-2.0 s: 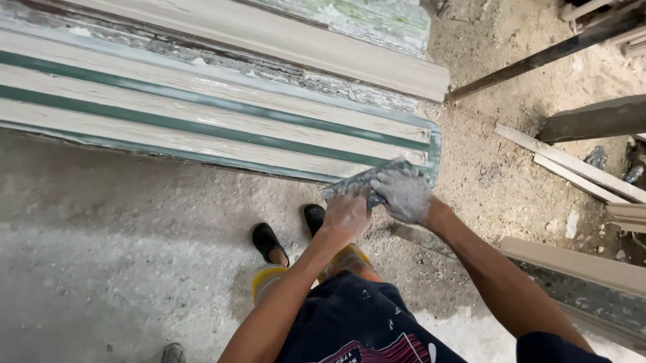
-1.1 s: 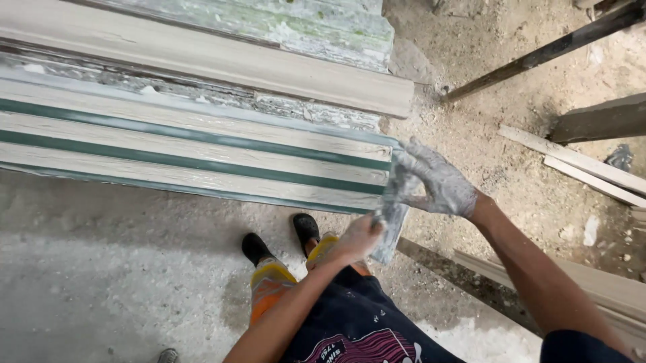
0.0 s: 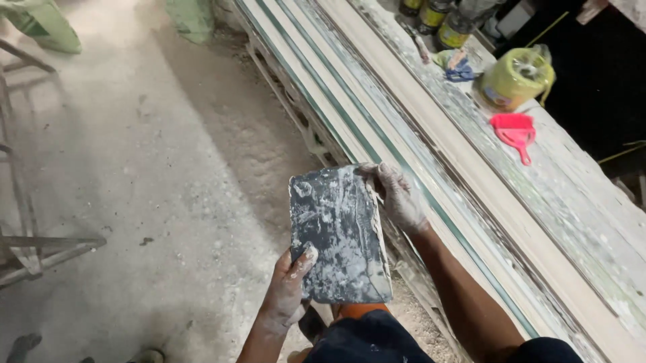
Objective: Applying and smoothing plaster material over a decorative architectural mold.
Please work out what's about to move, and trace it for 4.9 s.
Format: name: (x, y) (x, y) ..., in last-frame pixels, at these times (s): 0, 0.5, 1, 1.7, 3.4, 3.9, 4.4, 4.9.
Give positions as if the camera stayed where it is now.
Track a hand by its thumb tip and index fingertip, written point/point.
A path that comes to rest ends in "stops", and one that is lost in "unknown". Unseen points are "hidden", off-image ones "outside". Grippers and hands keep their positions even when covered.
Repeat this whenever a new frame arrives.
dark rectangular plaster scraper: (338, 235) (279, 111) outside outside outside stops
left hand: (310, 256)/(316, 244) (261, 100)/(264, 102) outside outside outside outside outside outside
right hand: (379, 170)/(364, 170) (302, 73)/(299, 76) outside outside outside outside outside outside

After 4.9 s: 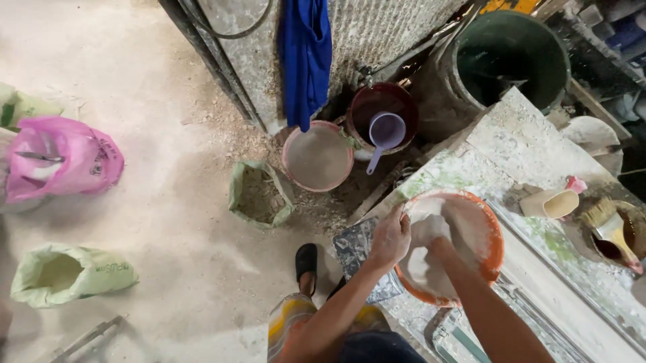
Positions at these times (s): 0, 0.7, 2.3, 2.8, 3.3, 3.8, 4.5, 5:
orange plastic bucket: (447, 248) (442, 245) (442, 238) (441, 235) (440, 230) (446, 242) (448, 234) (446, 247)
left hand: (405, 217)/(406, 207) (401, 215)/(401, 204) (399, 208)/(400, 198) (401, 205)/(403, 194) (403, 203)/(405, 192) (410, 213)/(417, 203) (411, 206)/(411, 204) (410, 210)/(405, 209)
right hand: (401, 249)/(406, 241) (384, 258)/(390, 250) (403, 246)/(411, 249) (451, 209)/(448, 216) (445, 219)/(431, 210) (452, 210)/(462, 216) (426, 250)/(425, 243) (456, 222)/(460, 230)

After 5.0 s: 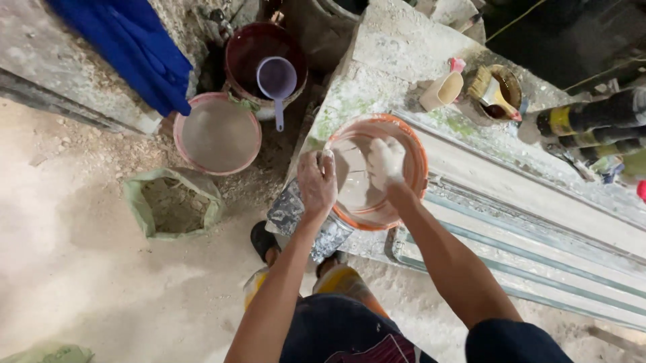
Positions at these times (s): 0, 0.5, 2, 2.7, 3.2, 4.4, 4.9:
orange plastic bucket: (373, 172) (374, 184) (434, 228) (523, 277) (607, 321) outside outside
left hand: (329, 153)/(324, 153) (333, 178)/(329, 186) (434, 248)/(432, 260) (534, 302)/(534, 312) (623, 347)/(623, 356) outside outside
right hand: (374, 142)/(381, 148) (407, 181)/(415, 183) (446, 219)/(445, 222) (524, 261)/(519, 261) (603, 302)/(595, 300) outside outside

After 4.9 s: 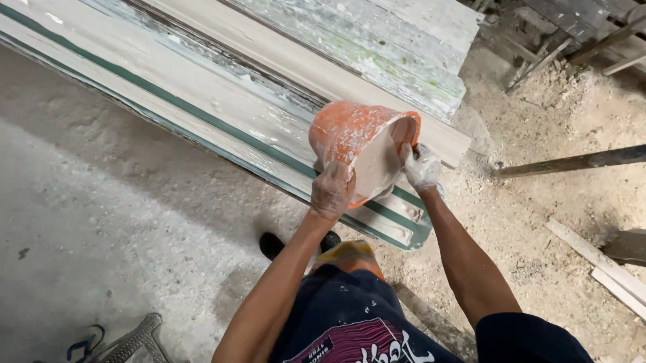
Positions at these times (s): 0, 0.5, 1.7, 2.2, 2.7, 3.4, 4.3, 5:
orange plastic bucket: (364, 151) (404, 182) (76, 10) outside outside outside outside outside
left hand: (354, 170)/(346, 178) (392, 207)/(386, 212) (30, 29)/(27, 47) outside outside outside outside outside
right hand: (400, 147)/(404, 159) (435, 186)/(438, 198) (147, 36)/(161, 48) outside outside outside outside outside

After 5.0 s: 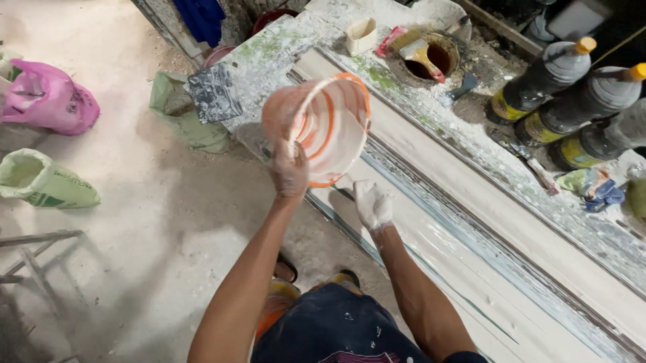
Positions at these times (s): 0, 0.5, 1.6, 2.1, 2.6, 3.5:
orange plastic bucket: (319, 128) (151, 90) (232, 6) (257, 14) (266, 51) (256, 36)
left hand: (295, 144)/(294, 150) (105, 110)/(107, 123) outside outside outside outside
right hand: (380, 181)/(376, 184) (306, 119)/(304, 126) (314, 131)/(310, 139) outside/(262, 2) (290, 59)/(294, 61) (252, 44)/(260, 40)

